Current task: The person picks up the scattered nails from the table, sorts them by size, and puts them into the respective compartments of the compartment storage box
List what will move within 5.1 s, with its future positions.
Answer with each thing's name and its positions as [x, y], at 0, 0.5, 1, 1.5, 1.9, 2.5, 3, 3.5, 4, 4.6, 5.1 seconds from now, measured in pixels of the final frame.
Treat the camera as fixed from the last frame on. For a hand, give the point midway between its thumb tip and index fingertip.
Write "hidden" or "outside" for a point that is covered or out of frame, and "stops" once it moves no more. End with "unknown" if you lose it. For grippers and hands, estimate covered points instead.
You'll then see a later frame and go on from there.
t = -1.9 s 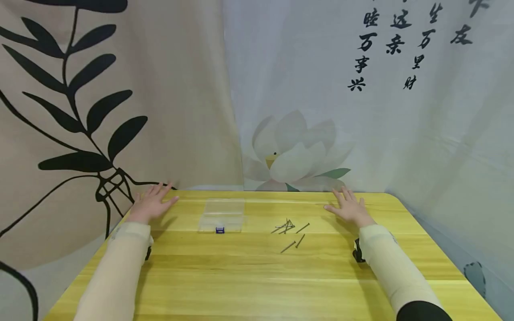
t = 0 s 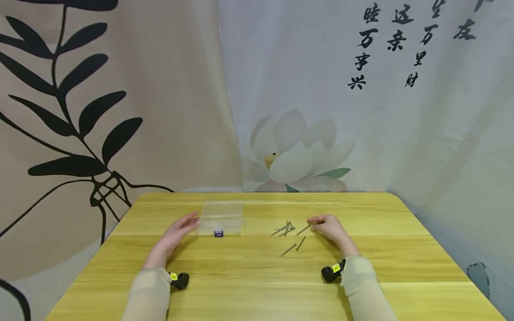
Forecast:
long metal nail: [303, 230] [303, 230] [303, 230] [303, 231] [302, 226] [302, 224] [302, 214] [299, 211] [287, 209] [259, 203] [245, 210]
right hand: [305, 224] [304, 224] [304, 225] [305, 227] [306, 228] [308, 225] [306, 215] [304, 212] [290, 210] [263, 203] [249, 209]

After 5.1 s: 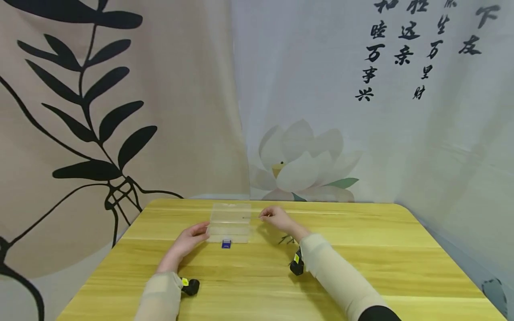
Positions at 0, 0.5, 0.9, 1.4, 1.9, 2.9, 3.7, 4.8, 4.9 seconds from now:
long metal nail: [251, 218] [243, 223] [240, 225] [240, 229] stops
short metal nail: [308, 253] [308, 253] [308, 253] [308, 253] [308, 253] [309, 252] [308, 252] [307, 244] [307, 242]
right hand: [256, 217] [247, 221] [243, 224] [249, 220] [285, 225] [306, 244] [308, 250] [309, 242] [309, 240]

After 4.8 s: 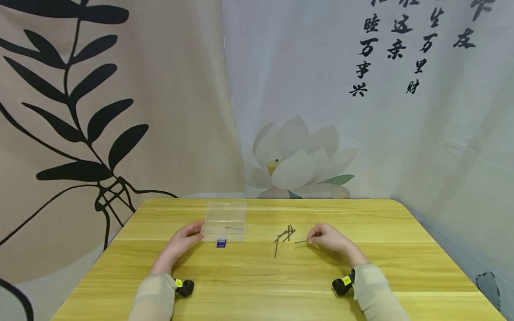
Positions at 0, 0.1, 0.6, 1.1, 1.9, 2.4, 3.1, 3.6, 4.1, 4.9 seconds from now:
short metal nail: [302, 242] [302, 240] [302, 231] [299, 230] [270, 226] [254, 220] [244, 216] [235, 219] [232, 225] [232, 229]
right hand: [304, 239] [304, 238] [304, 230] [300, 229] [272, 223] [256, 218] [245, 214] [237, 218] [234, 223] [233, 224]

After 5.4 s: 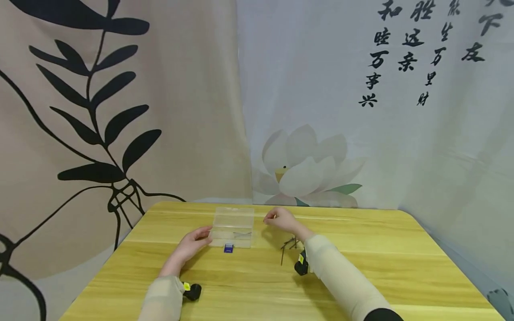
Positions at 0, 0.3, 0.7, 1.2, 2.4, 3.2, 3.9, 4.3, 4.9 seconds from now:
thin metal nail: hidden [296, 240] [296, 240] [296, 240] [294, 237] [298, 230] [277, 218] [255, 221] [241, 225]
right hand: [260, 221] [276, 219] [290, 223] [292, 232] [294, 234] [299, 228] [276, 217] [257, 218] [242, 221]

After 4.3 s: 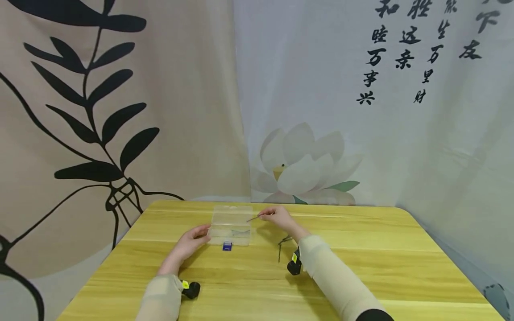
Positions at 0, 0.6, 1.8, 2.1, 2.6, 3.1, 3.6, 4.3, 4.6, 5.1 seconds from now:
thin metal nail: [254, 218] [239, 223] [233, 230] [236, 232] [236, 232] [236, 232] [236, 232] hidden hidden hidden
right hand: [255, 216] [241, 219] [232, 227] [238, 223] [274, 220] [291, 225] [288, 231] [285, 236] stops

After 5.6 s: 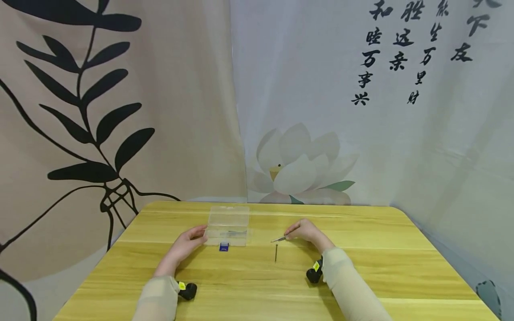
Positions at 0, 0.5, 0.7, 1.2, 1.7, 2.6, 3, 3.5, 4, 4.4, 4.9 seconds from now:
long metal nail: [279, 239] [282, 236] [285, 230] [287, 215] [281, 215] [247, 219] [239, 223] [236, 227] [238, 232] stops
right hand: [281, 236] [285, 231] [287, 225] [288, 211] [283, 212] [248, 216] [239, 221] [236, 224] [242, 220] [264, 216] [289, 223]

